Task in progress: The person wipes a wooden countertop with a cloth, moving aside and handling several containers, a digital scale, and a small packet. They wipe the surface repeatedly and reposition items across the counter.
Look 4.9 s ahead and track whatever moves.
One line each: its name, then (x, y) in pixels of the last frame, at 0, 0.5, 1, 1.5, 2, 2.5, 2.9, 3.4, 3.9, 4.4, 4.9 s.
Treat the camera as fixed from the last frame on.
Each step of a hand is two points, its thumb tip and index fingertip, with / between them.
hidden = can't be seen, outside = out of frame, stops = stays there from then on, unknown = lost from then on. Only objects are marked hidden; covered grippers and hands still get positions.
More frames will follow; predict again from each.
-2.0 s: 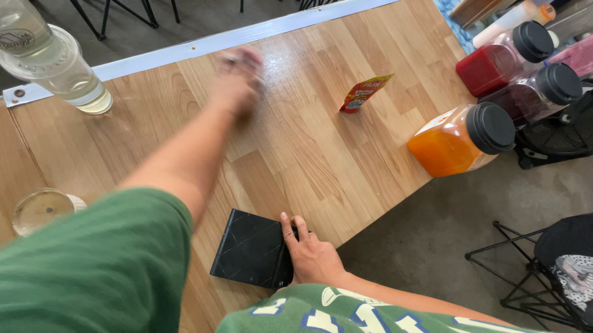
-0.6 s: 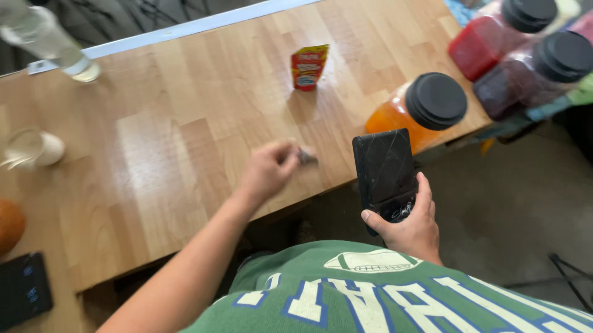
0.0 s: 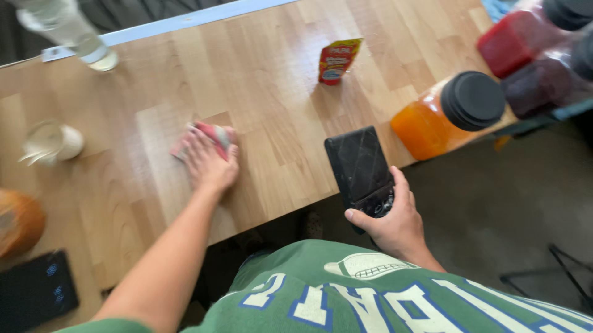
pink striped cloth: (208, 139) (264, 147) (289, 167) (187, 78) (106, 198) (90, 138) (186, 102) (165, 27) (302, 36) outside (249, 12)
black digital scale with buttons: (361, 172) (315, 145) (308, 130) (313, 120) (160, 127) (114, 171) stops
red and yellow sauce packet: (337, 61) (337, 61) (337, 61) (337, 61) (337, 61) (337, 61) (337, 61) (310, 60) (341, 47) (351, 21) (351, 16)
small black plastic bag: hidden (332, 202) (344, 196) (345, 194) (283, 185) (231, 178) (327, 117) (323, 92) (348, 84) (354, 67) (344, 70)
left hand: (234, 143)/(193, 126) (267, 168)/(261, 147) (291, 191)/(293, 168) (208, 84)/(188, 68) (126, 202)/(93, 194) (82, 145)/(98, 148) (192, 113)/(169, 93) (186, 31)/(150, 21) (301, 50)/(300, 33) outside (264, 20)/(243, 5)
right hand: (351, 215)/(396, 167) (322, 189)/(361, 144) (317, 172)/(356, 129) (320, 168)/(360, 130) (198, 165)/(219, 114) (201, 157)/(210, 151) (309, 90)/(335, 63) (317, 68)/(317, 65) (341, 62)/(343, 60) (347, 47)/(348, 46) (344, 44)/(344, 47)

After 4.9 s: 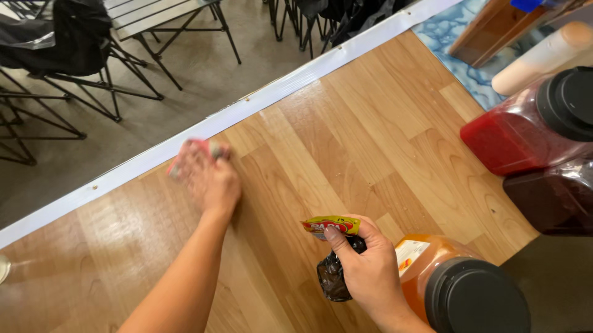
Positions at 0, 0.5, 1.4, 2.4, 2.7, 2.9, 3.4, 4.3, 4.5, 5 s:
pink striped cloth: (199, 154) (301, 71) outside outside outside outside (242, 294) outside outside outside
red and yellow sauce packet: (330, 226) (317, 202) outside outside outside stops
orange jar with black lid: (456, 289) (456, 289) (456, 289) (456, 289) (456, 289) (456, 289) (427, 276) (243, 322) outside outside
small black plastic bag: (335, 276) (324, 252) (185, 329) outside outside outside (478, 290) outside outside outside
left hand: (219, 159)/(191, 145) (306, 87)/(299, 63) outside outside outside outside (265, 297)/(238, 279) outside outside outside
right hand: (328, 231)/(328, 225) (319, 208)/(320, 203) (146, 300)/(152, 288) outside/(85, 323) outside/(239, 325) (387, 314)/(382, 307) (502, 238)/(465, 236) (288, 305)/(281, 299) (324, 328)/(313, 307) outside

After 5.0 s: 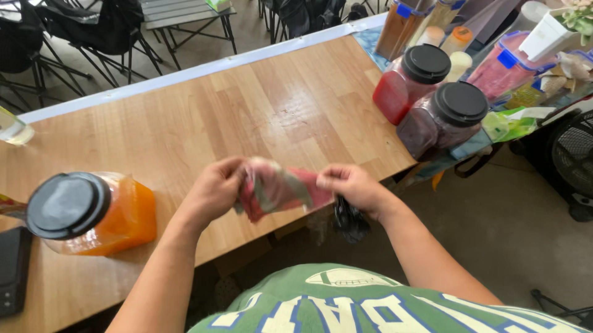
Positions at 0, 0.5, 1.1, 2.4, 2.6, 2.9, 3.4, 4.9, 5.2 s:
pink striped cloth: (278, 189) (229, 143) (296, 97) (384, 140) (320, 148) (225, 180) (276, 115) (362, 6) (385, 48)
small black plastic bag: (349, 220) (354, 177) (378, 175) (439, 237) (450, 247) (418, 229) hidden hidden hidden
left hand: (244, 170)/(254, 176) (219, 166)/(211, 162) (302, 114)/(298, 97) (391, 156)/(391, 137) (328, 165)/(315, 143) (247, 186)/(225, 176) (292, 138)/(281, 116) (361, 15)/(358, 3) (380, 62)/(384, 55)
right hand: (322, 182)/(319, 183) (330, 143)/(329, 146) (362, 149)/(364, 158) (432, 223)/(429, 234) (436, 211)/(433, 219) (404, 195)/(403, 201) (358, 101)/(359, 94) (362, 88)/(364, 75) (365, 89)/(367, 74)

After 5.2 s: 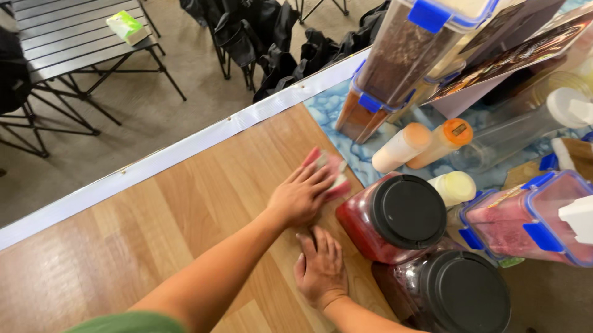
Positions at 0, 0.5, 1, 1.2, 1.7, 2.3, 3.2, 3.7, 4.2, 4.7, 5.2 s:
pink striped cloth: (326, 170) (322, 172) (267, 135) (251, 180) (182, 165) (212, 172) (255, 183) (301, 181) (311, 227) (145, 211) (256, 167)
left hand: (322, 196)/(327, 178) (316, 189)/(325, 169) (269, 149)/(264, 128) (261, 211)/(262, 187) (215, 175)/(197, 152) outside (283, 201)/(278, 177) (318, 201)/(319, 176) (323, 259)/(323, 229) (175, 205)/(148, 187) (278, 182)/(273, 155)
right hand: (301, 258)/(300, 234) (298, 257)/(298, 234) (298, 258)/(296, 236) (298, 259)/(298, 236) (293, 261)/(295, 239) outside outside outside outside outside outside

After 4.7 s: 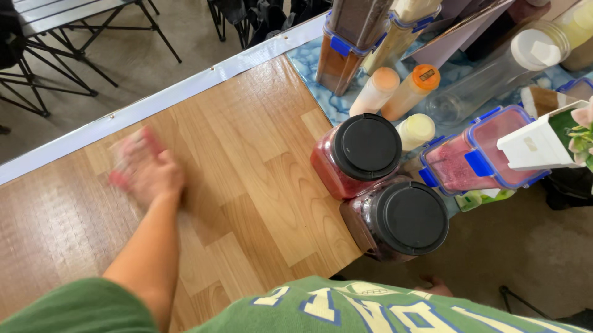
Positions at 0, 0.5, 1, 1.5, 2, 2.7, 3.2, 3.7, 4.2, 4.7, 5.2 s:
pink striped cloth: (134, 155) (237, 118) (8, 295) outside outside outside outside outside outside outside outside
left hand: (162, 151)/(136, 134) (258, 132)/(253, 107) (43, 274)/outside outside/(99, 327) outside/(193, 323) outside outside outside outside outside outside
right hand: (410, 291)/(416, 283) (400, 298)/(406, 289) outside/(396, 323) outside outside outside outside (272, 320)/outside outside outside/(251, 321) (263, 305)/(259, 290)

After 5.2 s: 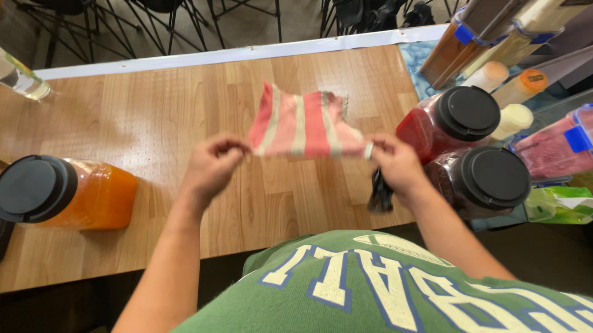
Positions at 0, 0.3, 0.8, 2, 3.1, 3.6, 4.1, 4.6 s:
pink striped cloth: (302, 126) (300, 165) (310, 150) (378, 36) (312, 167) (303, 203) (147, 220) (117, 94)
small black plastic bag: (381, 192) (364, 203) (360, 221) (398, 228) (419, 289) (393, 289) (340, 245) (324, 230)
left hand: (240, 154)/(248, 150) (248, 167)/(255, 166) (295, 140)/(294, 138) (393, 46)/(384, 27) (314, 191)/(319, 171) (308, 223)/(300, 200) (170, 231)/(146, 214) (131, 97)/(107, 87)
right hand: (368, 148)/(364, 144) (358, 168)/(353, 164) (356, 188)/(351, 188) (403, 188)/(397, 190) (413, 246)/(407, 246) (380, 259)/(375, 258) (328, 216)/(333, 227) (307, 196)/(330, 214)

